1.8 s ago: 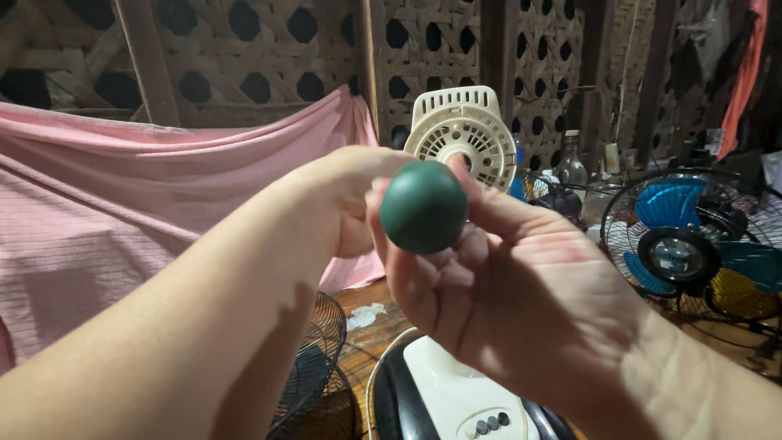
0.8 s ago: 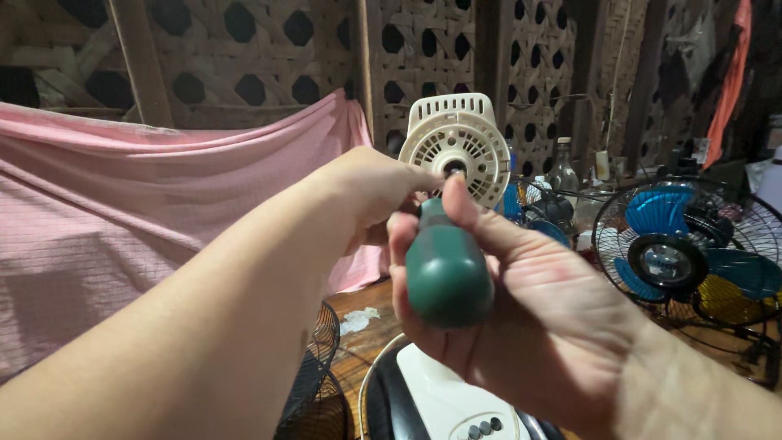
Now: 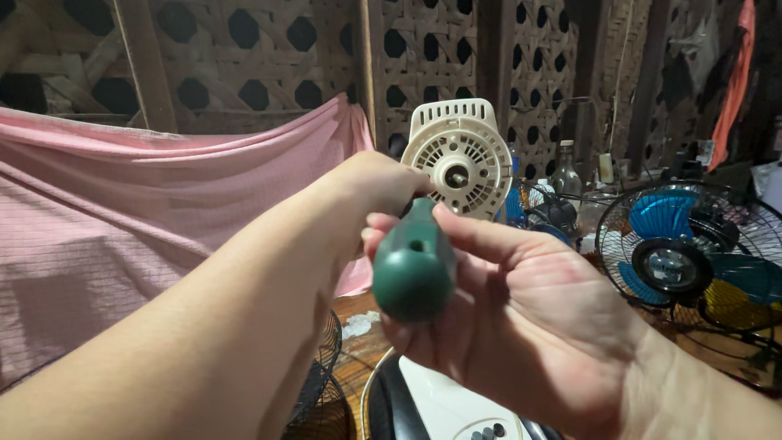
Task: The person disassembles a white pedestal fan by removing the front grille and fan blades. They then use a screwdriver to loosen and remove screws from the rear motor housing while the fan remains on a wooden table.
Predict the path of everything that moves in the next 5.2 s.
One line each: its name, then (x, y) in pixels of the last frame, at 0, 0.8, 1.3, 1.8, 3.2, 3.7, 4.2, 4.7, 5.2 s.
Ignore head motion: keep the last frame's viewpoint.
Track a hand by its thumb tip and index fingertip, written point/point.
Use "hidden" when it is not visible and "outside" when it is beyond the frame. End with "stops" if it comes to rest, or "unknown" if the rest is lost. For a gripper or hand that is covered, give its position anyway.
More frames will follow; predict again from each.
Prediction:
green-handled screwdriver: (417, 241) (431, 258) (438, 339) (416, 339) (422, 278) (412, 243) (428, 261) (443, 313) (442, 299)
left hand: (436, 185)/(428, 205) (436, 186)/(431, 202) (433, 226)/(430, 240) (420, 213)/(426, 231) (419, 193)/(430, 213) (424, 178)/(427, 197) (423, 184)/(426, 200) (433, 205)/(434, 224) (424, 200)/(428, 220)
right hand: (456, 212)/(408, 228) (456, 196)/(402, 233) (448, 285)/(428, 322) (451, 300)/(408, 324) (451, 244)/(416, 264) (455, 230)/(398, 222) (457, 216)/(398, 239) (451, 263)/(431, 289) (457, 253)/(422, 287)

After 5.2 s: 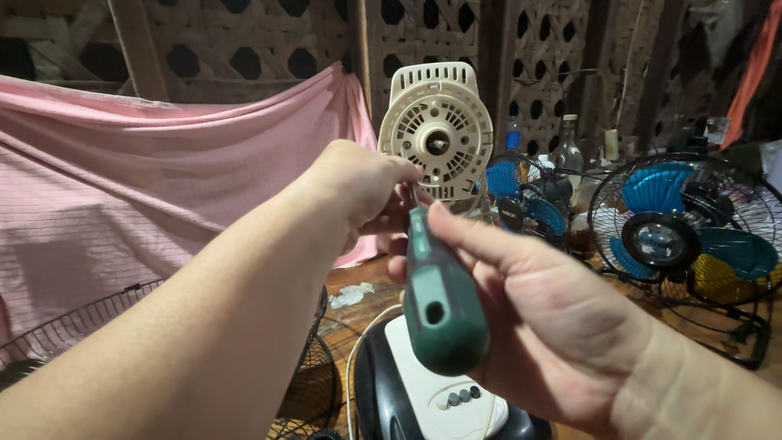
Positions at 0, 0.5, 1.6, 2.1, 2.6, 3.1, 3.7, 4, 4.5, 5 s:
green-handled screwdriver: (431, 266) (429, 255) (437, 246) (422, 205) (424, 226) (423, 229) (403, 234) (410, 238) (425, 234) (428, 239)
left hand: (417, 167)/(421, 189) (422, 161)/(425, 178) (430, 156)/(428, 180) (415, 142)/(415, 160) (418, 149)/(418, 167) (424, 150)/(423, 166) (415, 150)/(427, 162) (417, 148)/(427, 164) (424, 154)/(427, 166) (424, 151)/(432, 163)
right hand: (444, 216)/(408, 250) (443, 209)/(401, 239) (453, 197)/(413, 230) (457, 185)/(387, 185) (438, 163)/(377, 184) (437, 157)/(381, 187) (414, 189)/(358, 206) (413, 191)/(356, 207) (418, 189)/(374, 199) (423, 195)/(378, 205)

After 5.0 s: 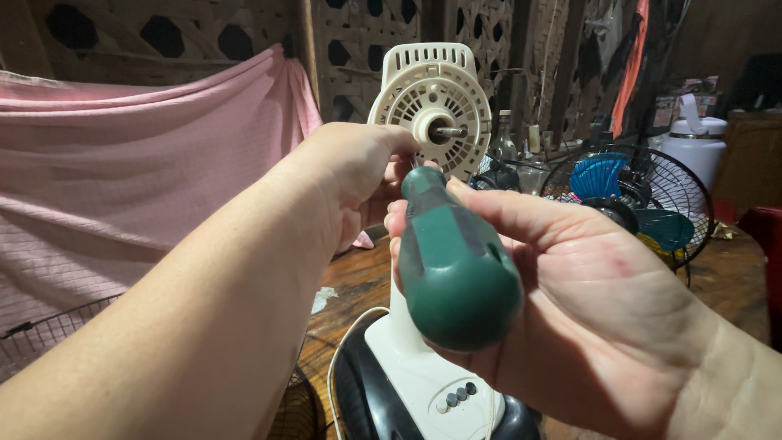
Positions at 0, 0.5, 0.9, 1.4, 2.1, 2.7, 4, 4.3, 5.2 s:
green-handled screwdriver: (442, 238) (472, 225) (427, 244) (399, 229) (411, 205) (420, 201) (443, 252) (432, 297) (462, 345)
left hand: (419, 141)/(427, 154) (421, 130)/(420, 159) (418, 135)/(408, 189) (398, 154)/(420, 175) (405, 140)/(427, 165) (411, 134)/(429, 158) (419, 139)/(443, 166) (439, 165)/(441, 195) (405, 179)/(396, 186)
right hand: (463, 189)/(409, 202) (477, 156)/(425, 189) (425, 162)/(392, 205) (443, 199)/(400, 229) (448, 174)/(389, 218) (456, 145)/(405, 169) (465, 187)/(432, 211) (442, 247)/(424, 285) (474, 395)/(461, 383)

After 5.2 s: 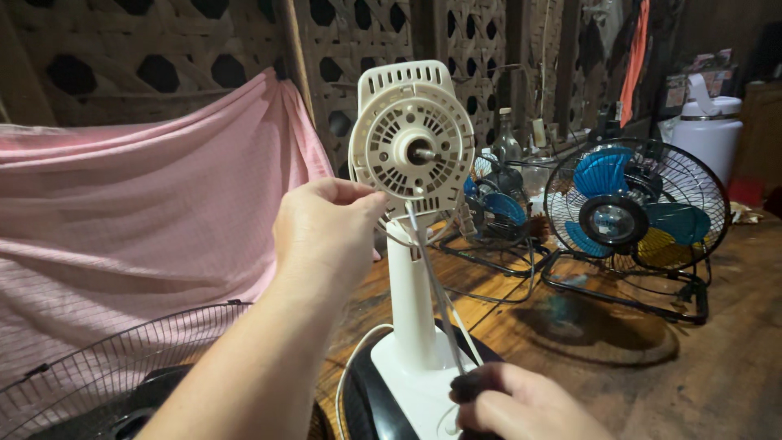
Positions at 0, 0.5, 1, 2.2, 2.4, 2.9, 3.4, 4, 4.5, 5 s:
green-handled screwdriver: (455, 352) (458, 284) (462, 194) (500, 150) (524, 129) (559, 117) (501, 145) (550, 83) (545, 117) (519, 134)
left hand: (379, 193)/(373, 200) (418, 127)/(422, 164) (408, 121)/(407, 140) (424, 90)/(443, 98) (428, 86)/(447, 94) (446, 89)/(463, 95) (436, 106)/(445, 118) (453, 89)/(471, 55) (578, 205)/(628, 31) (404, 103)/(397, 77)
right hand: (468, 402)/(456, 390) (491, 291)/(442, 321) (511, 126)/(453, 166) (550, 74)/(465, 118) (562, 66)/(502, 55) (571, 60)/(494, 103) (553, 36)/(472, 125) outside/(516, 93) (544, 83)/(464, 101) (507, 71)/(482, 145)

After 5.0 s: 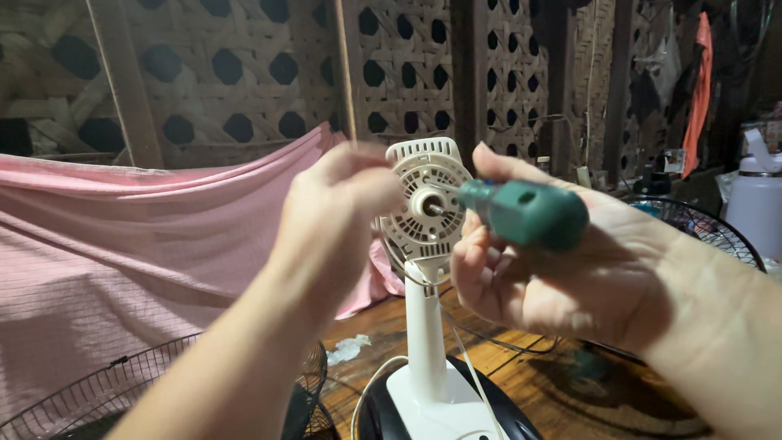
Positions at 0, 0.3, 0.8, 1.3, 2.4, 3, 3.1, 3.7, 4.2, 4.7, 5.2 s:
green-handled screwdriver: (503, 208) (494, 229) (505, 221) (510, 202) (519, 194) (480, 176) (484, 179) (480, 249) (482, 237) (496, 201) (474, 242)
left hand: (411, 187)/(410, 166) (454, 188)/(441, 212) (455, 176)/(452, 191) (444, 171)/(453, 189) (437, 167)/(447, 179) (435, 160)/(447, 185) (440, 161)/(446, 194) (451, 188)/(454, 204) (448, 185)/(446, 212) (442, 175)/(458, 183) (439, 184)/(458, 199)
right hand: (493, 162)/(476, 215) (473, 154)/(453, 213) (522, 173)/(466, 206) (506, 170)/(465, 193) (513, 169)/(452, 170) (501, 170)/(427, 182) (500, 151)/(428, 177) (494, 173)/(454, 228) (509, 187)/(452, 218) (506, 197)/(451, 195) (492, 221)/(435, 235)

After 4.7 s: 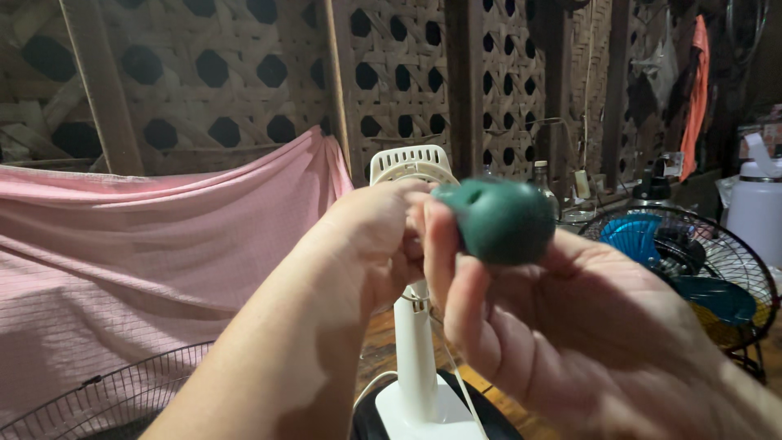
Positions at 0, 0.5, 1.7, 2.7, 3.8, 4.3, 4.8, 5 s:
green-handled screwdriver: (486, 216) (463, 260) (488, 369) outside outside outside outside (469, 395)
small metal screw: hidden hidden (398, 207) outside outside outside hidden hidden
left hand: (431, 187)/(448, 195) (428, 195)/(448, 212) (461, 287)/(455, 334) outside outside outside outside (360, 287)/(350, 272)
right hand: (496, 215)/(436, 215) (482, 240)/(421, 256) (535, 411)/outside outside outside outside outside outside/(475, 432)

